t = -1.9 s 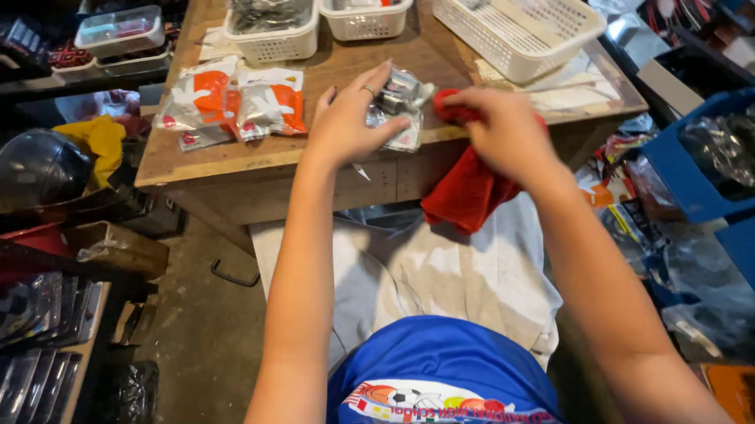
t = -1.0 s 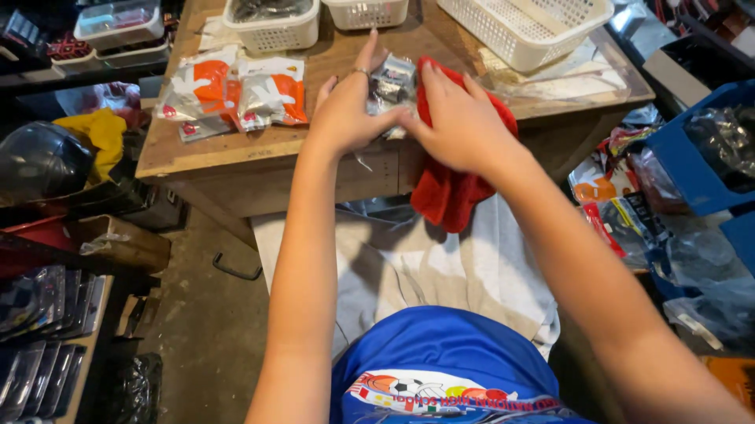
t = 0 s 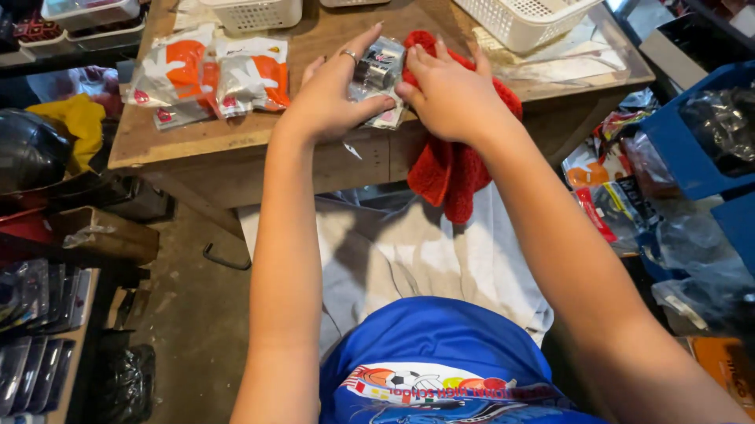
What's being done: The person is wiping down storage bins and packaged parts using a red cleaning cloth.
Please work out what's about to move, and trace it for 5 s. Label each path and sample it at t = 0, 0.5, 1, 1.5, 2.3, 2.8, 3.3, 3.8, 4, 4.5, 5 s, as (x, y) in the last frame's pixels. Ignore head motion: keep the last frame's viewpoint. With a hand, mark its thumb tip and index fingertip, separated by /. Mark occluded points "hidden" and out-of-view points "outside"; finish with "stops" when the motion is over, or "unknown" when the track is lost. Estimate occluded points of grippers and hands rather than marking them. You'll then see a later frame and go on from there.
red cleaning cloth: (454, 153) (446, 145) (442, 145) (445, 141) (411, 160) (422, 140) (424, 124) stops
silver and orange parts packet: (380, 78) (378, 70) (381, 62) (374, 67) (368, 57) (366, 66) stops
left hand: (387, 107)/(377, 30) (383, 101)/(364, 16) (373, 99)/(372, 22) (374, 99)/(373, 31) (371, 97)/(366, 24) (371, 92)/(358, 40) (362, 82)/(330, 13) (358, 84)/(338, 22) (360, 87)/(340, 22) (357, 86)/(341, 19) (356, 90)/(326, 5)
right hand: (401, 90)/(411, 54) (421, 58)/(421, 22) (446, 46)/(435, 37) (398, 71)/(405, 52) (378, 99)/(387, 56) (403, 59)/(407, 9) (427, 19)/(406, 29) (403, 65)/(413, 41) (418, 57)/(413, 44) (410, 66)/(416, 57) (406, 68)/(416, 51)

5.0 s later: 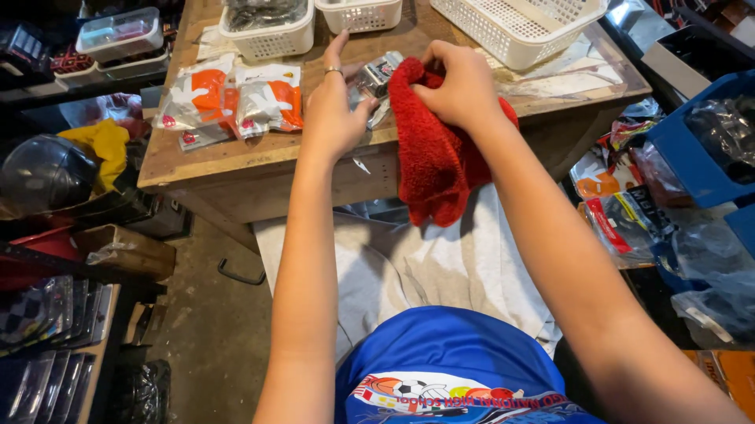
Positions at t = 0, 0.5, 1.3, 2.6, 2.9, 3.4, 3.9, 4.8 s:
red cleaning cloth: (439, 144) (458, 137) (453, 146) (424, 165) (429, 173) (417, 155) (413, 183) (406, 181)
left hand: (370, 109)/(342, 31) (369, 111)/(341, 31) (355, 96)/(348, 43) (379, 95)/(369, 44) (371, 105)/(378, 59) (375, 103)/(378, 59) (366, 103)/(380, 55) (369, 99)/(376, 58)
right hand: (419, 87)/(428, 70) (494, 54)/(463, 22) (444, 79)/(455, 56) (396, 98)/(405, 66) (377, 98)/(397, 52) (349, 130)/(384, 89) (367, 108)/(401, 73) (414, 153)/(405, 127)

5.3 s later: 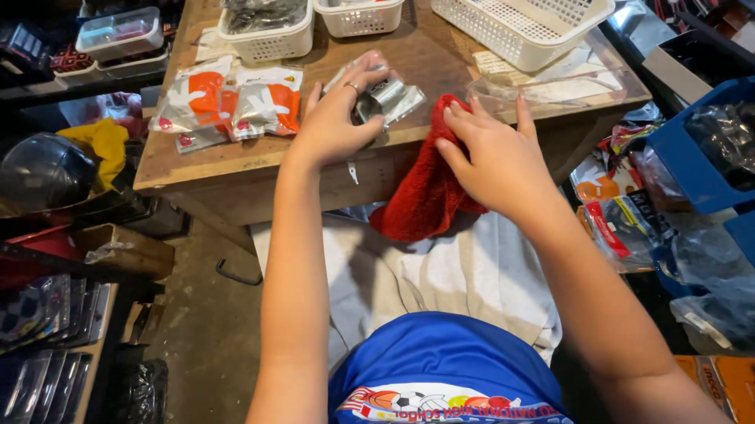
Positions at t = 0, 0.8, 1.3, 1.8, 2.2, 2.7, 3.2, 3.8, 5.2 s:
red cleaning cloth: (431, 183) (418, 177) (420, 164) (422, 185) (423, 176) (447, 161) (423, 163) (427, 173) (440, 189)
silver and orange parts packet: (380, 94) (381, 73) (379, 69) (383, 73) (376, 66) (379, 57) (380, 79) (381, 93) (296, 95)
left hand: (380, 122)/(390, 79) (380, 104)/(383, 62) (382, 112)/(385, 65) (383, 120)/(372, 49) (381, 122)/(371, 52) (371, 121)/(373, 53) (384, 129)/(387, 80) (395, 118)/(393, 79) (268, 104)/(263, 106)
right hand: (447, 145)/(446, 115) (427, 139)/(436, 108) (412, 82)/(415, 57) (389, 113)/(404, 85) (370, 94)/(403, 66) (361, 106)/(398, 70) (396, 45)/(415, 10) (410, 109)/(415, 76) (454, 131)/(458, 114)

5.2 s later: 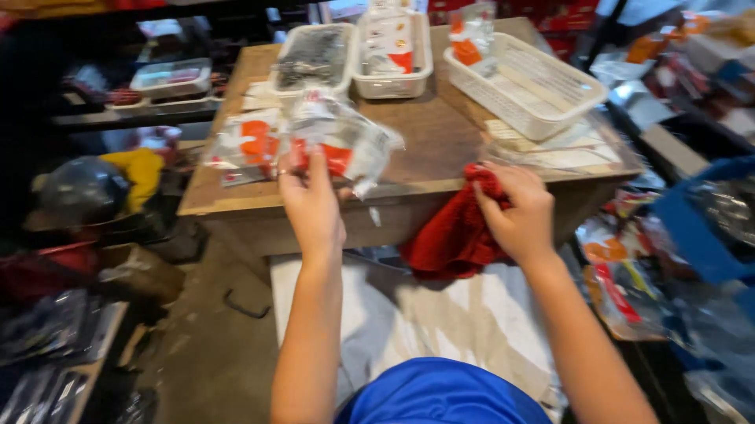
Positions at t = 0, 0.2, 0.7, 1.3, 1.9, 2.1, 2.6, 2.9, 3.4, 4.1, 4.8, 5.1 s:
red cleaning cloth: (458, 236) (457, 234) (465, 233) (470, 240) (462, 239) (459, 238) (457, 238) (411, 255) (416, 239) (528, 242) (514, 221) (488, 219)
silver and orange parts packet: (340, 144) (267, 146) (283, 125) (308, 130) (307, 143) (308, 138) (312, 131) (314, 132) (318, 132) stops
silver and orange parts packet: (472, 38) (472, 38) (472, 38) (472, 38) (472, 38) (472, 38) (472, 38) (472, 38) (472, 38) (537, 76) (520, 118) (511, 142)
left hand: (316, 149)/(311, 150) (256, 153)/(247, 151) (277, 130)/(283, 138) (293, 123)/(304, 107) (340, 176)/(326, 150) (323, 169)/(305, 139) (356, 154)/(336, 119) (300, 158)/(291, 148) unknown
right hand: (474, 186)/(478, 172) (472, 187)/(477, 173) (481, 194)/(482, 174) (478, 197)/(485, 179) (481, 201)/(481, 182) (481, 202)/(481, 179) (476, 200)/(478, 179) (410, 216)/(410, 195) (390, 212)/(409, 174) (500, 217)/(521, 179) (514, 200)/(533, 164) (520, 186)/(517, 160)

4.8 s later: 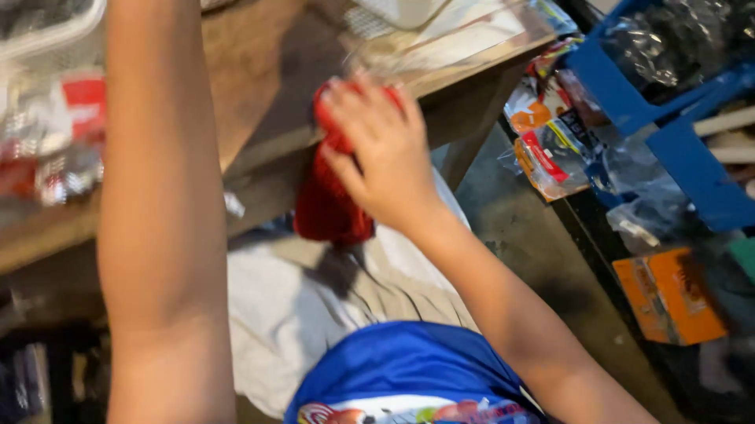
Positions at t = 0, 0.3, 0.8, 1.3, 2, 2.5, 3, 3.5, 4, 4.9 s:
red cleaning cloth: (336, 183) (299, 199) (377, 156) (341, 156) (348, 190) (340, 184) (340, 185) (341, 171) (355, 161) (361, 168)
silver and orange parts packet: (269, 34) (271, 77) (230, 110) (211, 123) (242, 120) (242, 121) (220, 132) (237, 120) (222, 123) (223, 121)
left hand: outside/(247, 10) (220, 24)/(204, 49) (207, 103)/(157, 84) (235, 154)/(183, 85) (237, 146)/(204, 97) (232, 142)/(207, 95) (226, 149)/(207, 104) (226, 138)/(203, 94) (225, 144)/(208, 93) (227, 138)/(203, 85)
right hand: (326, 154)/(323, 94) (316, 138)/(292, 101) (263, 45)/outside (257, 162)/(238, 101) (296, 166)/(269, 119) (245, 49)/(229, 29) (282, 148)/(259, 111) (305, 176)/(270, 123) (248, 95)/(251, 58) (303, 122)/(276, 93)

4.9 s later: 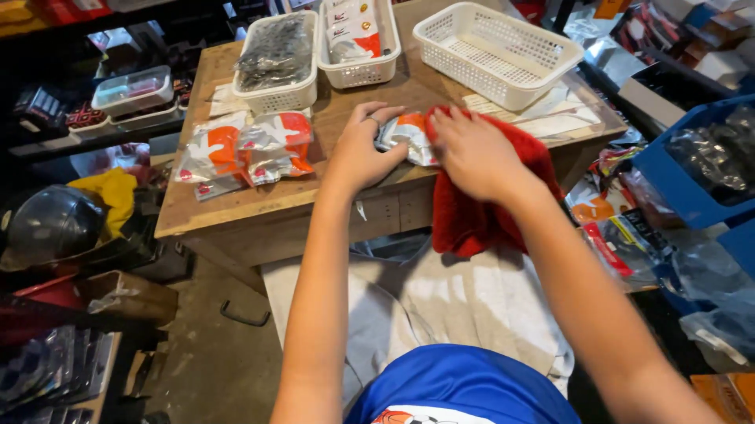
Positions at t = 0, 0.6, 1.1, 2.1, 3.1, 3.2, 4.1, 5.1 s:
red cleaning cloth: (484, 200) (467, 205) (484, 203) (482, 210) (480, 213) (481, 212) (485, 191) (497, 162)
silver and orange parts packet: (407, 137) (421, 134) (420, 137) (423, 142) (421, 150) (422, 144) (414, 133) (398, 160)
left hand: (406, 147)/(403, 111) (402, 145)/(398, 105) (396, 144)/(403, 106) (429, 186)/(431, 157) (423, 203)/(428, 169) (423, 193)/(426, 165) (406, 152)/(409, 117) (397, 157)/(395, 99)
right hand: (452, 154)/(438, 131) (456, 169)/(452, 148) (467, 115)/(459, 114) (471, 157)/(459, 146) (465, 168)/(456, 157) (466, 165)/(458, 154) (452, 104)/(442, 101) (393, 135)/(409, 89)

